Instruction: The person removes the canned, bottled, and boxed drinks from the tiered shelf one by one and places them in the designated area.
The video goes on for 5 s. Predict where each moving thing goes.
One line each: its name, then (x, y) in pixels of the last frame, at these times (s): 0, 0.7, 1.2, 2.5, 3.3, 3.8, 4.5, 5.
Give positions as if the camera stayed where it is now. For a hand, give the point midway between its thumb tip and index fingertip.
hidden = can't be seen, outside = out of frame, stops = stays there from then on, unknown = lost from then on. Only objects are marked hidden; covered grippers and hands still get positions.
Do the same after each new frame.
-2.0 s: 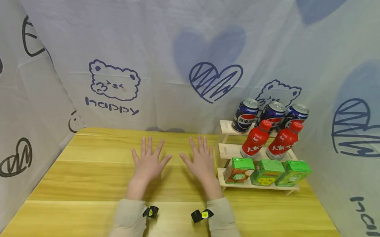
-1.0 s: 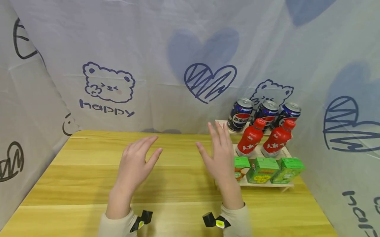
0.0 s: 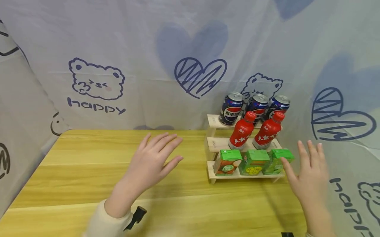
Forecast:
blue Pepsi can: (231, 108) (231, 108) (231, 108) (231, 108) (232, 108) (232, 108) (231, 109) (224, 111)
left hand: (182, 148) (206, 152) (218, 149) (228, 107) (233, 101) (232, 103) (230, 104) (224, 105)
right hand: (285, 149) (291, 166) (279, 175) (273, 176) stops

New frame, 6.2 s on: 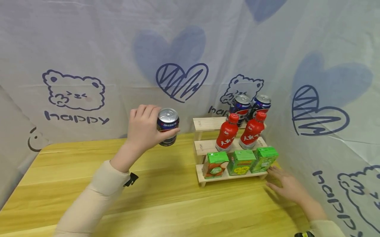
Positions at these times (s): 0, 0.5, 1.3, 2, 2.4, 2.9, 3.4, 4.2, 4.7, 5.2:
blue Pepsi can: (168, 126) (137, 139) (94, 150) (79, 155) stops
left hand: (170, 121) (139, 132) (99, 143) (86, 148) (84, 150) (82, 148) (79, 148) (77, 140) (90, 130) (124, 119)

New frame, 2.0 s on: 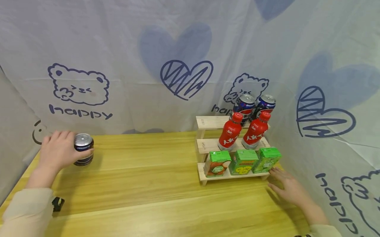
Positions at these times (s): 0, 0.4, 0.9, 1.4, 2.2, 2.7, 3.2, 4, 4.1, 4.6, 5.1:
left hand: (89, 143) (87, 144) (85, 143) (82, 142) (81, 135) (94, 125) (127, 115) (182, 109) (188, 108) (215, 103) (228, 99)

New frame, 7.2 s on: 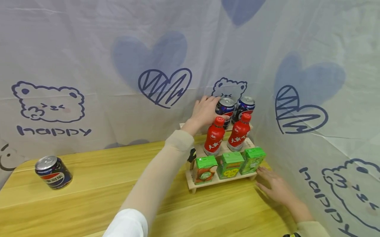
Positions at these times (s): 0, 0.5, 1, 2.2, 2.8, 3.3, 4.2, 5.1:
blue Pepsi can: (224, 112) (221, 111) (213, 108) (179, 111) (151, 122) (130, 136) (102, 158) (90, 167)
left hand: (222, 107) (219, 107) (213, 104) (179, 106) (152, 116) (132, 130) (106, 153) (94, 161)

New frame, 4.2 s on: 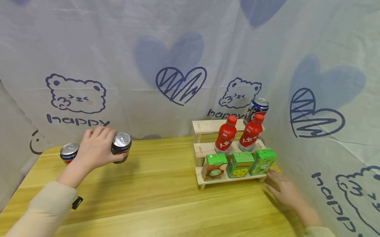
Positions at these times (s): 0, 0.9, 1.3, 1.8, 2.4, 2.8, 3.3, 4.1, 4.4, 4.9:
blue Pepsi can: (121, 147) (109, 156) (107, 156) stops
left hand: (123, 144) (112, 151) (109, 152) (106, 151) (108, 148) (107, 147) (109, 144) (122, 132) (139, 127) (167, 118)

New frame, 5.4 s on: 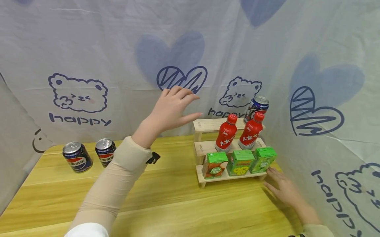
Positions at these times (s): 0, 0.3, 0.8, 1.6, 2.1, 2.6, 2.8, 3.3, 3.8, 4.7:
blue Pepsi can: (258, 109) (258, 109) (258, 109) (258, 109) (258, 109) (262, 106) (262, 106) (264, 102) (264, 94) (231, 85)
left hand: (199, 107) (219, 100) (245, 89) (263, 94) (260, 101) (259, 104) (259, 107) (261, 104) (260, 94) (230, 78)

